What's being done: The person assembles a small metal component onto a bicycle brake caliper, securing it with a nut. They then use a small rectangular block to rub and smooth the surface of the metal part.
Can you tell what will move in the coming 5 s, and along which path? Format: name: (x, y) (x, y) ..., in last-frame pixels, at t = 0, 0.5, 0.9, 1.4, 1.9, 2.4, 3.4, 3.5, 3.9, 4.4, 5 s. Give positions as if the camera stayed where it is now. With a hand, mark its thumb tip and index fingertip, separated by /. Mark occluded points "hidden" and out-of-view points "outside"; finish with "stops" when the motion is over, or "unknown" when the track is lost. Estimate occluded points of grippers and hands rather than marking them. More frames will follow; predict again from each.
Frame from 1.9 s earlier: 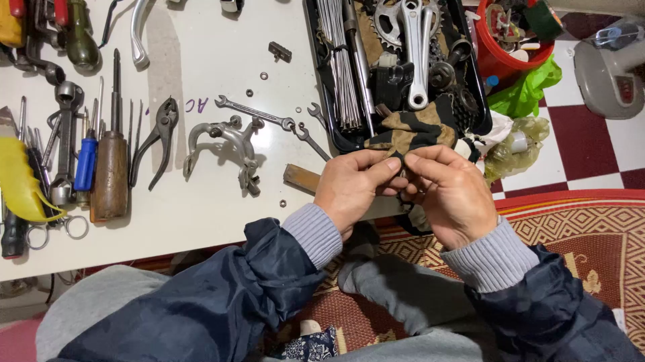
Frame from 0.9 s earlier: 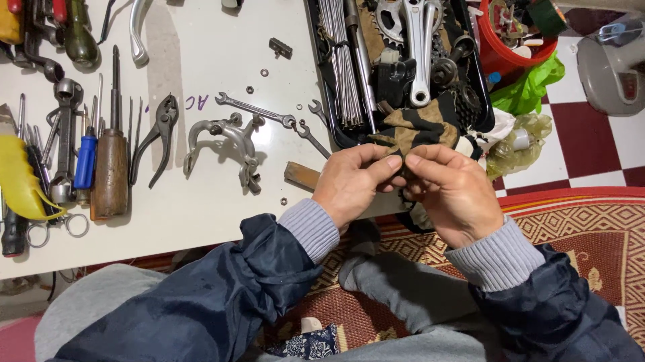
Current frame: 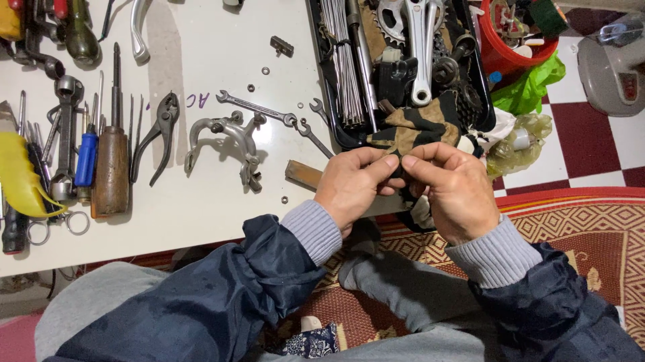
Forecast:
left hand: (394, 157)/(396, 159) (397, 161)/(397, 162) (395, 155)/(396, 156) (397, 160)/(395, 157) (396, 154)/(395, 154) (400, 160)/(395, 154) (392, 169)/(392, 160) (390, 164)/(390, 155) (387, 166)/(386, 158) (388, 160)/(384, 150) (382, 160)/(379, 151)
right hand: (403, 159)/(406, 157) (398, 163)/(400, 155) (410, 154)/(413, 154) (406, 156)/(407, 156) (411, 153)/(411, 153) (404, 157)/(402, 155) (402, 171)/(405, 162) (405, 165)/(407, 159) (399, 173)/(400, 162) (407, 168)/(412, 155) (409, 166)/(408, 154)

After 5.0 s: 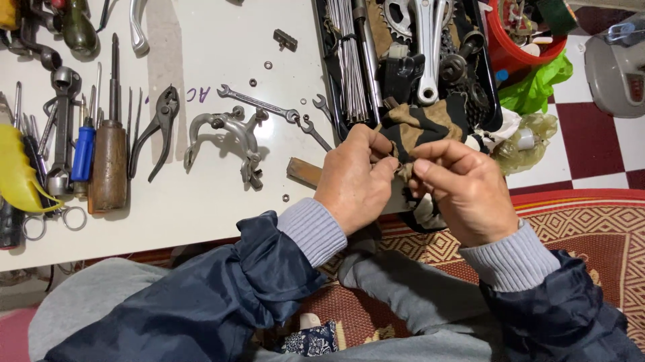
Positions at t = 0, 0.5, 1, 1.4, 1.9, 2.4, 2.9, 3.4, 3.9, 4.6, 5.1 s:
left hand: (386, 157)/(383, 148) (402, 164)/(385, 152) (388, 161)/(379, 148) (389, 165)/(386, 150) (398, 177)/(398, 162) (395, 172)/(394, 160) (391, 160)/(386, 150) (392, 160)/(387, 152) (390, 163)/(386, 152) (396, 167)/(385, 151) (399, 166)/(390, 153)
right hand: (413, 164)/(413, 151) (414, 161)/(424, 150) (406, 159)/(419, 148) (401, 168)/(414, 154) (407, 157)/(416, 144) (403, 169)/(415, 155) (417, 156)/(431, 143) (424, 157)/(434, 141) (415, 162)/(421, 145) (405, 172)/(404, 160) (408, 169)/(408, 159)

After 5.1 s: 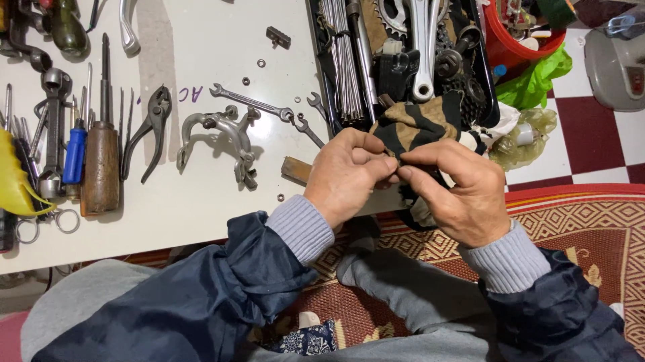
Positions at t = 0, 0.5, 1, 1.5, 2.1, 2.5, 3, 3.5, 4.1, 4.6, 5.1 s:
tan and black striped rag: (419, 124) (418, 123) (419, 128) (415, 140) (415, 151) stops
silver bicycle brake caliper: (224, 129) (224, 129) (224, 129) (224, 129) (224, 129) (224, 129) (221, 129) (208, 128) (176, 130) (179, 138) (189, 144)
small dark brake pad: (247, 177) (247, 177) (247, 177) (247, 177) (247, 177) (247, 177) (246, 178) (245, 179) (243, 177) (233, 169) (229, 180)
left hand: (394, 163)/(384, 150) (386, 161)/(383, 151) (376, 152)/(375, 144) (344, 168)/(348, 154) (234, 176)/(220, 169) (249, 180)/(225, 157) (242, 171)/(235, 164) (218, 160)/(215, 150) (181, 150)/(196, 144) (197, 155)/(202, 148) (204, 166)/(211, 157)
right hand: (402, 166)/(402, 157) (405, 163)/(412, 152) (416, 148)/(425, 140) (382, 179)/(379, 156) (363, 173)/(361, 165) (331, 176)/(329, 172) (313, 185)/(305, 172) (262, 197)/(257, 193) (248, 186)/(260, 178) (246, 179)/(246, 171) (236, 183)/(231, 176)

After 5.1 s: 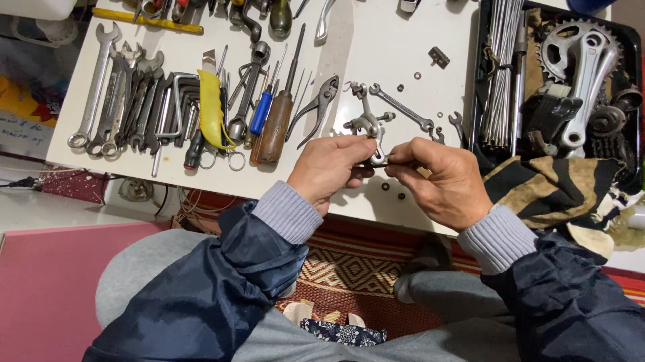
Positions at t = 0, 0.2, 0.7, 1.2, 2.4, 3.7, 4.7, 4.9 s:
silver bicycle brake caliper: (370, 123) (372, 126) (372, 130) (373, 129) (373, 136) (381, 136) stops
small dark brake pad: (381, 163) (382, 163) (383, 167) (391, 165) (399, 165) (402, 170) (401, 178) (400, 179)
small metal washer: (385, 186) (385, 186) hidden hidden hidden hidden (407, 168) (406, 170)
left hand: (375, 144)/(368, 139) (379, 146)/(375, 145) (379, 150)/(381, 154) (383, 149)/(385, 158) (388, 153)/(385, 156) (399, 157)/(392, 159) stops
right hand: (390, 167)/(392, 159) (390, 162)/(395, 160) (392, 166)/(393, 154) (393, 180)/(398, 157) (404, 180)/(412, 156) (395, 183)/(407, 183) (410, 168)/(413, 159) (406, 169)/(408, 160)

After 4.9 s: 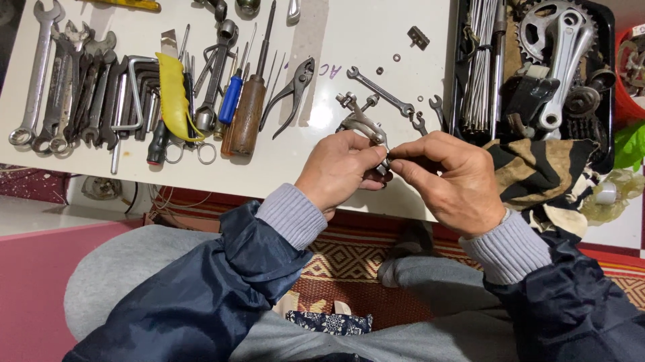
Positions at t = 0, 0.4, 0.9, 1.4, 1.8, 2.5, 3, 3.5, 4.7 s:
small dark brake pad: (383, 168) (390, 161) (392, 160) (389, 163) (392, 161) (394, 160) (390, 165) stops
small metal nut: hidden hidden hidden hidden hidden (410, 160) (399, 157) (396, 156) (394, 158)
right hand: (389, 159)/(391, 149) (414, 159)/(415, 144) (390, 189)/(388, 180) (386, 192)/(387, 179) (421, 175)/(418, 157) (414, 164)/(415, 149) (400, 163)/(403, 151) (397, 162)/(403, 149) (393, 162)/(399, 149)

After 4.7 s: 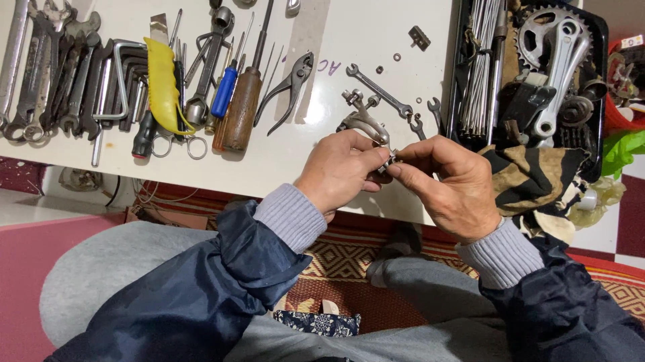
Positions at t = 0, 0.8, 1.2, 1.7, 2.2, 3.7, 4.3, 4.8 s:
silver bicycle brake caliper: (367, 123) (368, 123) (368, 123) (369, 122) (369, 122) (372, 122) (391, 121) (393, 120)
left hand: (386, 148)/(376, 150) (387, 148)/(376, 150) (386, 148)/(376, 151) (386, 149)/(376, 151) (386, 150)/(377, 152) (388, 150)/(380, 156) (386, 158)/(386, 158) (390, 156)/(389, 149)

